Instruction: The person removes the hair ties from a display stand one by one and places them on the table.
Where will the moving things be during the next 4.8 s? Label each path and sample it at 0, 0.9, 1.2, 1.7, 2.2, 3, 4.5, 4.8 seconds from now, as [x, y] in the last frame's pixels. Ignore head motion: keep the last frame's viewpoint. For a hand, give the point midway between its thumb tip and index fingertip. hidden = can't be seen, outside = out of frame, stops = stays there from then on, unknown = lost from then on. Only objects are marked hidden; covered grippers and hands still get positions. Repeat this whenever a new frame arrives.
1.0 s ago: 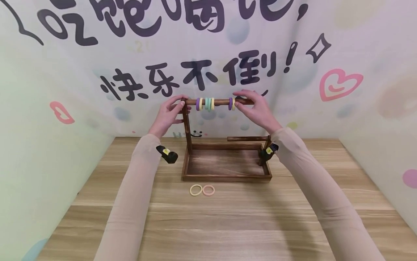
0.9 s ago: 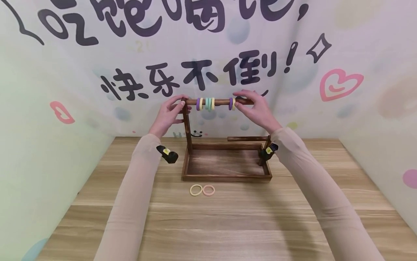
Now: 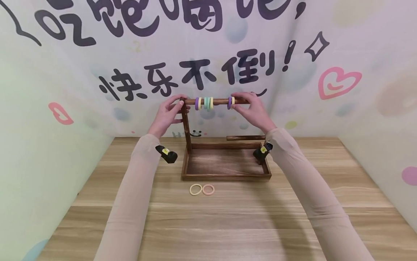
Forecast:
pale yellow hair tie: [233, 101] [240, 100] [243, 101] [249, 100] [255, 101] [263, 104] [265, 118] [262, 121]
right hand: [231, 101] [238, 99] [241, 99] [247, 98] [254, 99] [263, 102] [267, 117] [265, 121]

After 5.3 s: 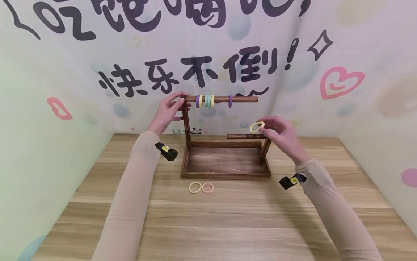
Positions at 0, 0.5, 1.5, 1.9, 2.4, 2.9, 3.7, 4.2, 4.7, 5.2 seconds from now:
pale yellow hair tie: [257, 127] [253, 135] [248, 155] [246, 160] [239, 170] [232, 175] [222, 185] [220, 187] stops
right hand: [259, 126] [255, 135] [250, 155] [248, 160] [240, 168] [232, 174] [222, 183] stops

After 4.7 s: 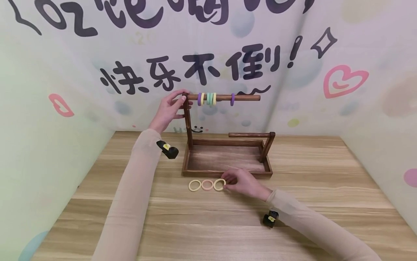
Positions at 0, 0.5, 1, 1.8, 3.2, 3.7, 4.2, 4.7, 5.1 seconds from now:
right hand: [222, 184] [222, 182] [222, 180] [225, 168] [234, 141] [237, 130] [238, 119] [240, 104] [242, 98]

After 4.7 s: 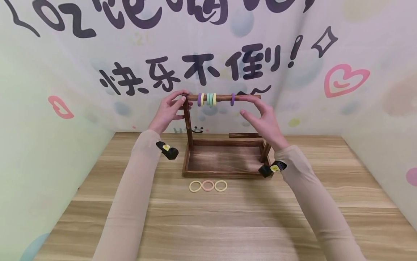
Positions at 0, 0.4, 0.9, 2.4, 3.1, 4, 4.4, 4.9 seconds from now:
purple hair tie: [233, 99] [233, 99] [233, 99] [234, 99] [239, 98] [250, 98] [255, 98] [259, 98]
right hand: [240, 105] [243, 98] [237, 96] [231, 99] [235, 97] [247, 98] [251, 98] [256, 97]

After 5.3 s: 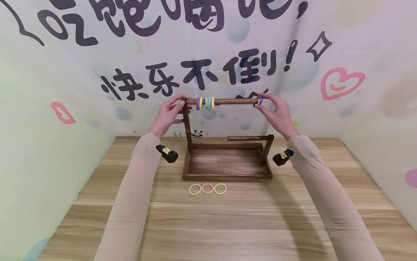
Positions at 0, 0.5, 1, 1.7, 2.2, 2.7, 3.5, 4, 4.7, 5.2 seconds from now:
purple hair tie: [259, 102] [262, 103] [263, 108] [256, 119] [251, 129] [250, 135] [246, 149] [243, 157] [240, 165] [236, 173]
right hand: [257, 101] [261, 102] [262, 107] [256, 118] [251, 129] [250, 135] [248, 149] [244, 157] [240, 165] [236, 174]

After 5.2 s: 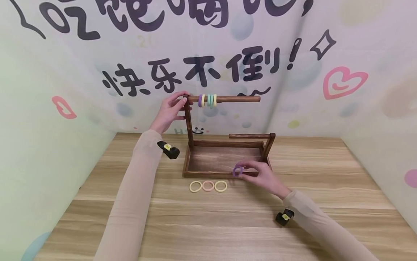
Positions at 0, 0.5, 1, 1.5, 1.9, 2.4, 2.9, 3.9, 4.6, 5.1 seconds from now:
purple hair tie: [238, 171] [235, 177] [234, 183] stops
right hand: [237, 172] [236, 177] [233, 182] [233, 184] [234, 184] [233, 186] [232, 187] [233, 173] [233, 162] [231, 153]

